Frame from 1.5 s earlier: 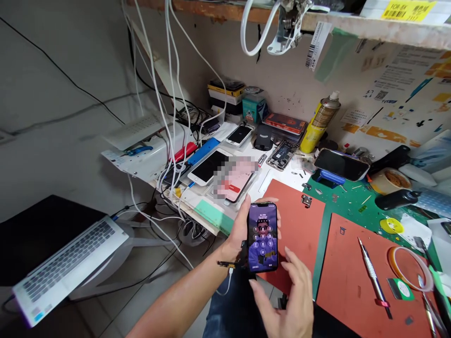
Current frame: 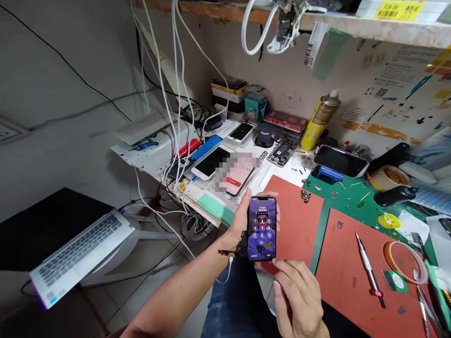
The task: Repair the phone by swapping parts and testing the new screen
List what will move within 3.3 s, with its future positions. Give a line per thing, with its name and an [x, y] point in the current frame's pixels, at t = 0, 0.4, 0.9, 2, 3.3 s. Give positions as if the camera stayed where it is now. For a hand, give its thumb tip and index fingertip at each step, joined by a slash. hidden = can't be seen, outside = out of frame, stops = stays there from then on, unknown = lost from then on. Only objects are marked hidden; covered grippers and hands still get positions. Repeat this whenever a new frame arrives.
right hand: [282, 284]/[272, 282] [276, 282]/[270, 269] [294, 267]/[288, 269] [268, 289]/[259, 283] [284, 275]/[278, 276]

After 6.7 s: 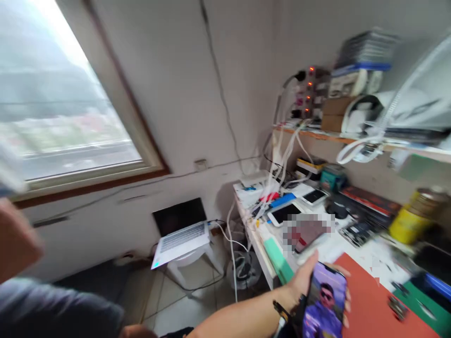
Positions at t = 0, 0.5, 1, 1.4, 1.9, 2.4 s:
left hand: [315, 249]/[351, 275] [328, 252]/[350, 271] [326, 251]/[352, 273] stops

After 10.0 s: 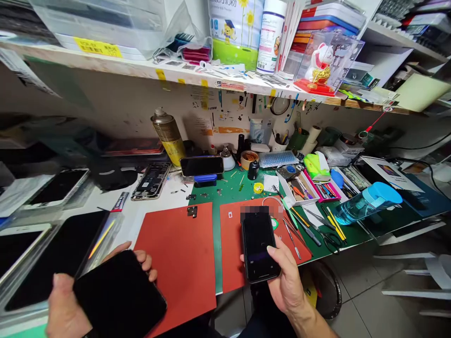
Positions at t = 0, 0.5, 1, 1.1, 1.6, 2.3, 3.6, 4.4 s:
black smartphone with dangling flex cable: [120, 296] [122, 303] stops
smartphone in black case with colorful wallpaper: [259, 244] [258, 245] [252, 246] stops
right hand: [266, 248]/[259, 233] [260, 253]/[256, 234] [257, 265]/[254, 233] [253, 265]/[254, 233] [248, 252]/[247, 234] [248, 253]/[248, 235] [250, 249]/[250, 236] [250, 249]/[250, 236]

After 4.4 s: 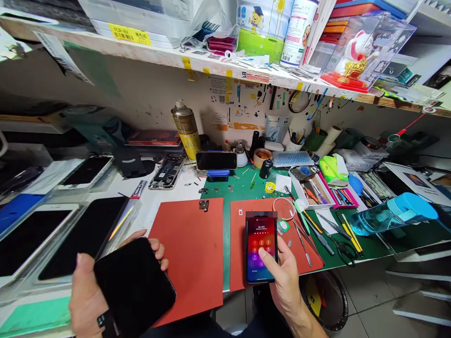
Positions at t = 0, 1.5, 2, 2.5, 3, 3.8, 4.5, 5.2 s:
smartphone in black case with colorful wallpaper: [261, 248] [262, 252] [262, 248] [266, 259] [266, 261] [258, 258] [258, 253] [259, 253]
right hand: [262, 249]/[261, 235] [263, 246]/[258, 231] [264, 246]/[261, 227] [266, 229]/[258, 233] [272, 224]/[262, 227] [259, 252]/[257, 232] [258, 263]/[261, 231] [261, 245]/[258, 231]

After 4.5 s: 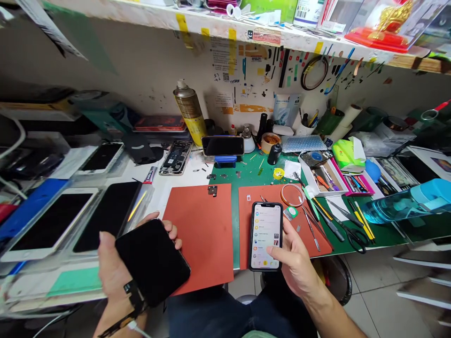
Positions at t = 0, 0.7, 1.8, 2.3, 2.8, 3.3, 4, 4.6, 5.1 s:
right hand: [266, 246]/[269, 216] [270, 230]/[265, 216] [267, 258]/[264, 219] [267, 257]/[264, 219] [266, 234]/[264, 217] [264, 229]/[261, 215] [270, 226]/[266, 221] [251, 236]/[257, 220] [269, 231]/[262, 220]

